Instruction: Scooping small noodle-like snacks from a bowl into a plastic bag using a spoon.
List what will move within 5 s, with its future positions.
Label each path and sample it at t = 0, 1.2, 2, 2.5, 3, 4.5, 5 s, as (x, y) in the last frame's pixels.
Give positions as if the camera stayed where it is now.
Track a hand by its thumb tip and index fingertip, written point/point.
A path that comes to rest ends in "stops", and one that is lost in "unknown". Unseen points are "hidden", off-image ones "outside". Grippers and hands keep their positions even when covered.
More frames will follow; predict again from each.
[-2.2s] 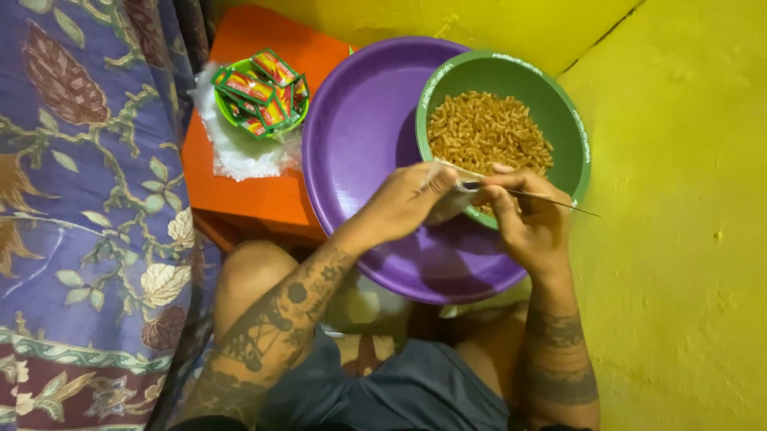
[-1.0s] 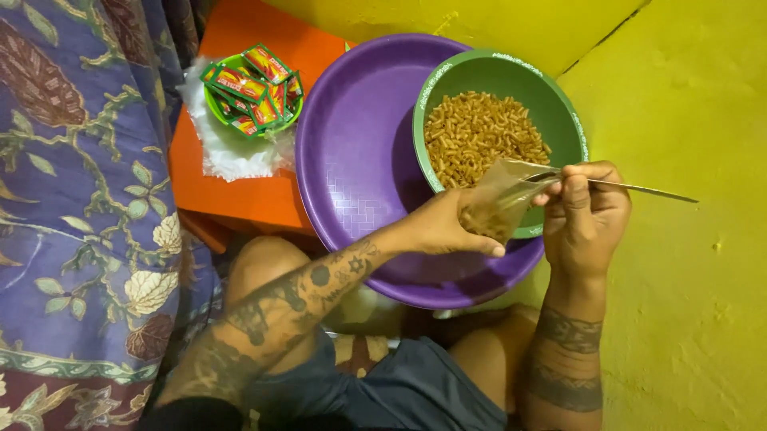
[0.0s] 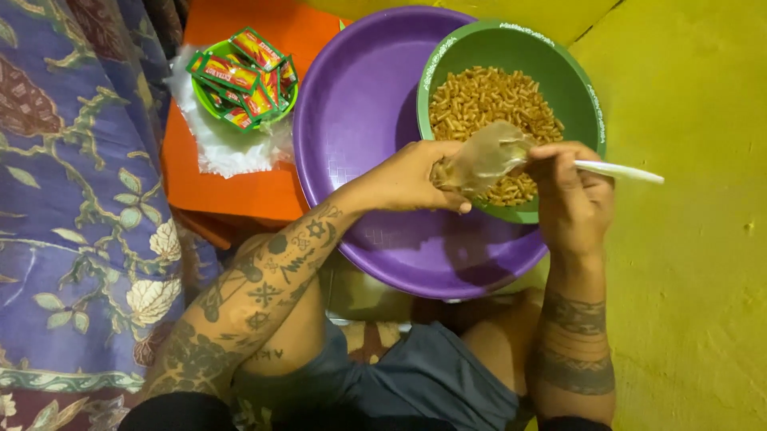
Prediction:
small clear plastic bag: (482, 160) (445, 173) (417, 125) (373, 68) (364, 49) (449, 187) (454, 185)
metal spoon: (575, 165) (520, 177) (587, 135) (586, 122) (535, 146) (580, 151) (558, 157)
left hand: (468, 208)/(469, 174) (441, 218)/(444, 194) (426, 159)/(425, 134) (394, 100)/(388, 88) (384, 89)/(369, 82) (453, 218)/(450, 194) (450, 224)/(447, 198)
right hand: (567, 150)/(531, 149) (487, 169)/(469, 167) (616, 139)/(582, 105) (591, 118)/(580, 107) (526, 129)/(526, 141) (599, 134)/(571, 143) (554, 143)/(531, 158)

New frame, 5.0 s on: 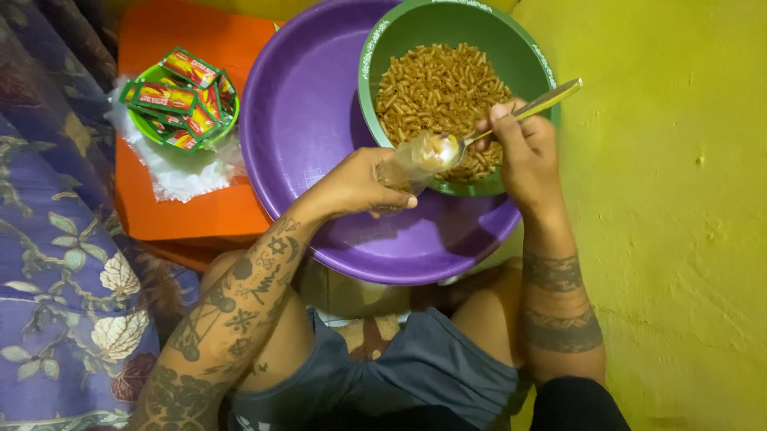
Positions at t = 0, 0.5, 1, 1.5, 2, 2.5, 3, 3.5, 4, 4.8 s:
small clear plastic bag: (411, 165) (395, 172) (412, 199) (408, 155) (402, 151) (398, 148) (380, 132) (394, 114) (396, 117) (402, 132)
metal spoon: (503, 121) (450, 169) (476, 164) (481, 155) (446, 145) (440, 133) (429, 128) (452, 122) (445, 146) (473, 144)
left hand: (413, 205)/(407, 180) (405, 215)/(405, 180) (397, 252)/(424, 204) (401, 199)/(407, 160) (389, 187)/(388, 152) (392, 189)/(392, 156) (371, 165)/(368, 129) (397, 133)/(383, 101) (392, 134)/(380, 101) (388, 143)/(389, 107)
right hand: (496, 108)/(478, 126) (421, 165)/(413, 158) (438, 167)/(434, 168) (465, 149)/(461, 138) (468, 134)/(454, 133) (483, 115)/(470, 112) (483, 117)/(466, 108) (499, 131)/(498, 117) (441, 162)/(425, 135) (476, 133)/(445, 132)

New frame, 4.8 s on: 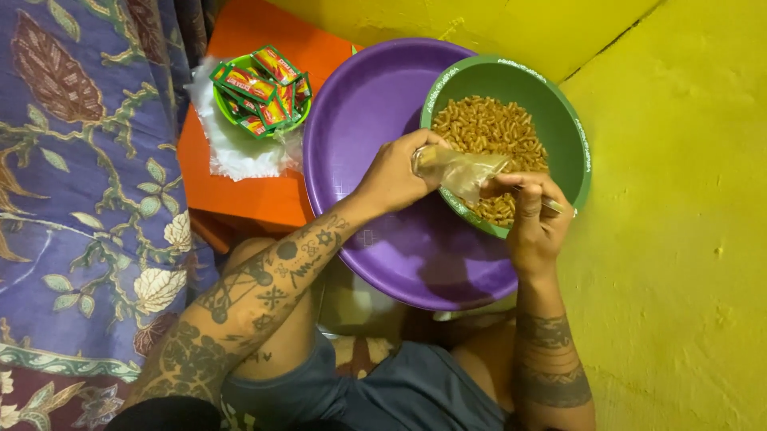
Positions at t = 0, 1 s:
small clear plastic bag: (461, 171) (468, 188)
left hand: (443, 178)/(451, 147) (456, 207)/(461, 186)
right hand: (535, 187)/(500, 180) (560, 200)/(515, 192)

